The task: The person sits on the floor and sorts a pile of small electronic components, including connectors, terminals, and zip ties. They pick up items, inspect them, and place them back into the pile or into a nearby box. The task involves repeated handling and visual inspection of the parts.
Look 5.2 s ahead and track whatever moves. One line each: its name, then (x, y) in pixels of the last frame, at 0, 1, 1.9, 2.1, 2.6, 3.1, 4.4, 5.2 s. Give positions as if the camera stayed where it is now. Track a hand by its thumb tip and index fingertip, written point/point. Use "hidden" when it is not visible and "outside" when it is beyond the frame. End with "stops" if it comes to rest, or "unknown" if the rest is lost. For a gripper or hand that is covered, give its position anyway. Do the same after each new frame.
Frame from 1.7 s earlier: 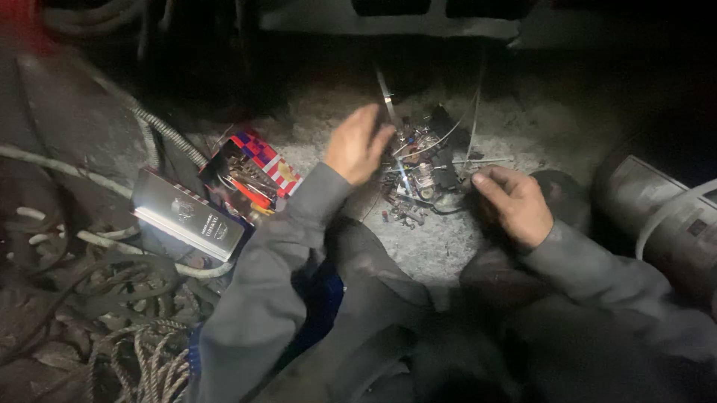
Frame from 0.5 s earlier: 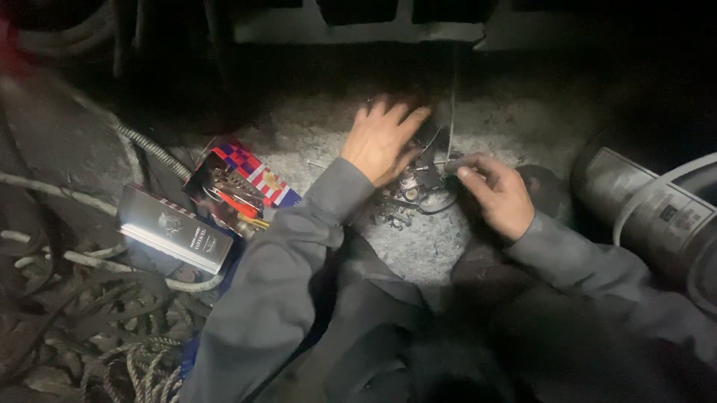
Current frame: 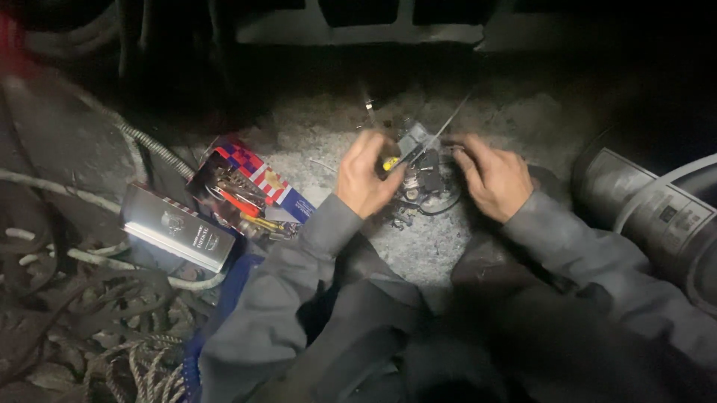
clear relay with black socket: (410, 146) (395, 147) (497, 138) (488, 134) (483, 157) (445, 184) (432, 190) (434, 203)
left hand: (409, 165)/(396, 150) (372, 168)/(382, 149) (413, 188)/(408, 166) (422, 190)/(410, 164) (401, 183)/(410, 190) (405, 181)/(421, 186) (428, 221)/(421, 227) (409, 219)/(403, 195)
right hand: (456, 154)/(452, 144) (489, 177)/(472, 176) (495, 142)/(514, 150) (488, 147)/(509, 153) (477, 161)/(509, 175) (447, 190)/(451, 171) (439, 227)/(458, 186) (449, 232)/(465, 194)

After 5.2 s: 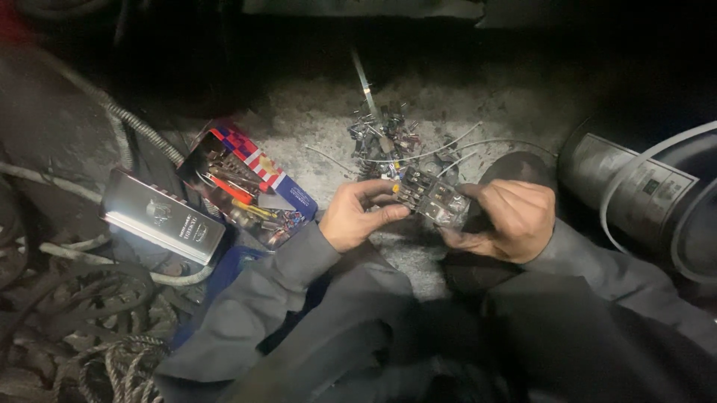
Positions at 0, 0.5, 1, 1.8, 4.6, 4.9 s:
left hand: (407, 215)/(400, 191) (408, 208)/(409, 192) (410, 212)/(414, 176) (416, 223)/(401, 196) (377, 191)/(384, 177) (375, 186)/(378, 184)
right hand: (448, 229)/(465, 190) (445, 231)/(463, 193) (434, 241)/(451, 195) (455, 232)/(462, 186) (535, 225)/(535, 179) (427, 212)/(427, 174)

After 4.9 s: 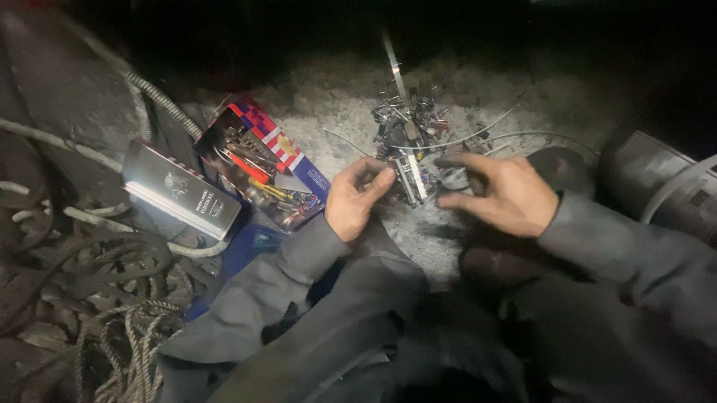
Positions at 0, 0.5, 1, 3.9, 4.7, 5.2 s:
white switch with round metal collar: (410, 179) (423, 174) (426, 179) hidden hidden hidden
metal hose clamp ring: (454, 174) (454, 174) (454, 174) (454, 174) (465, 193) (466, 195)
bunch of white zip ties: (473, 139) (473, 139) (473, 139) (473, 139) (473, 139) (432, 172)
left hand: (392, 173)/(394, 170) (408, 185)/(404, 176) (426, 197)/(411, 164) (436, 178)/(437, 164) (418, 208)/(420, 204) (416, 186)/(415, 196)
right hand: (445, 205)/(448, 165) (442, 194)/(442, 178) (442, 196)/(438, 186) unknown

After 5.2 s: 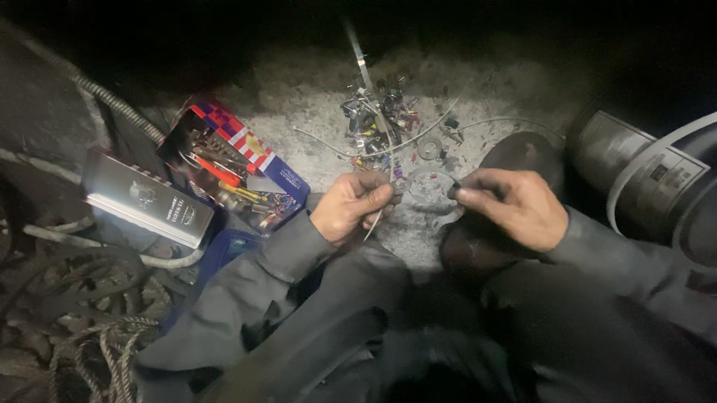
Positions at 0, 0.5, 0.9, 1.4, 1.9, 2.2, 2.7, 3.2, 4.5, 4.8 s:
bunch of white zip ties: (392, 168) (415, 143) (454, 124) (493, 123) (441, 132) (437, 141) (265, 82) (253, 95) (281, 116) (374, 143)
left hand: (389, 187)/(389, 197) (374, 175)/(374, 163) (420, 138)/(418, 126) (458, 138)/(452, 123) (398, 153)/(397, 139) (412, 163)/(400, 155) (283, 99)/(268, 92) (286, 117)/(291, 125) (318, 137)/(320, 148) (403, 167)/(391, 167)
right hand: (466, 200)/(463, 195) (701, 213)/(685, 200) (703, 191)/(708, 172) (632, 235)/(638, 211) (562, 215)/(558, 200) (554, 208)/(546, 195) (465, 166)/(467, 157) (434, 126)/(440, 128) (434, 169)/(443, 163) (431, 173)/(435, 168)

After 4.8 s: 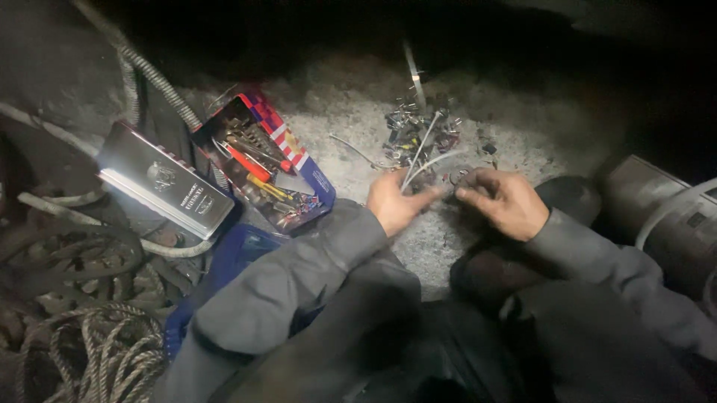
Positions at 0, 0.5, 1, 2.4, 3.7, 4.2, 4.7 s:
bunch of white zip ties: (422, 159) (408, 155) (347, 130) (325, 62) (389, 125) (391, 130) (439, 167)
small metal clip: (457, 177) (487, 178) (438, 98) hidden hidden hidden hidden
curved dark metal piece: hidden hidden hidden hidden (414, 140) (445, 151) (470, 158)
left hand: (433, 186)/(418, 184) (397, 173)/(390, 187) (330, 157)/(350, 168) (333, 73)/(335, 92) (402, 166)/(388, 149) (391, 158)/(391, 162) (431, 191)/(435, 209)
right hand: (460, 197)/(463, 191) (480, 185)/(487, 178) (446, 106)/(456, 97) (410, 72)/(425, 72) (422, 162)/(423, 147) (456, 167)/(455, 168) (467, 174)/(462, 174)

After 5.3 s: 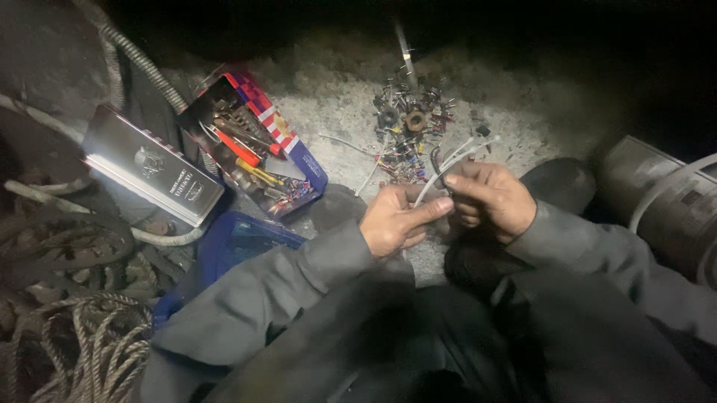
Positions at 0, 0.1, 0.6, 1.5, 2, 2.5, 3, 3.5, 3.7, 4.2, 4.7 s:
bunch of white zip ties: (443, 169) (443, 168) (442, 178) (423, 173) (402, 125) (293, 87) (311, 82) (349, 137) (368, 143) (354, 132) (350, 152)
curved dark metal piece: (437, 166) (437, 164) (455, 179) (456, 171) (474, 184) (487, 116) (422, 47) hidden hidden hidden hidden
single white zip tie: (371, 171) (371, 171) (371, 171) (371, 171) (371, 171) (371, 171) (371, 171) (380, 169) (383, 169) (386, 157) (387, 157)
left hand: (449, 201)/(450, 206) (449, 202)/(449, 208) (446, 213)/(444, 222) (436, 202)/(431, 199) (382, 154)/(415, 173) (310, 102)/(331, 120) (330, 105)/(340, 116) (372, 158)/(363, 158) (389, 178)/(375, 164) (385, 179)/(378, 166) (394, 181)/(387, 168)
right hand: (449, 179)/(447, 188) (450, 179)/(448, 188) (461, 185)/(455, 187) (459, 188)/(457, 186) (462, 189)/(469, 174) (492, 128)/(517, 133) (429, 64)/(443, 52) (415, 46)/(417, 42) (416, 45)/(417, 41) (441, 84)/(451, 74) (408, 150)/(408, 147)

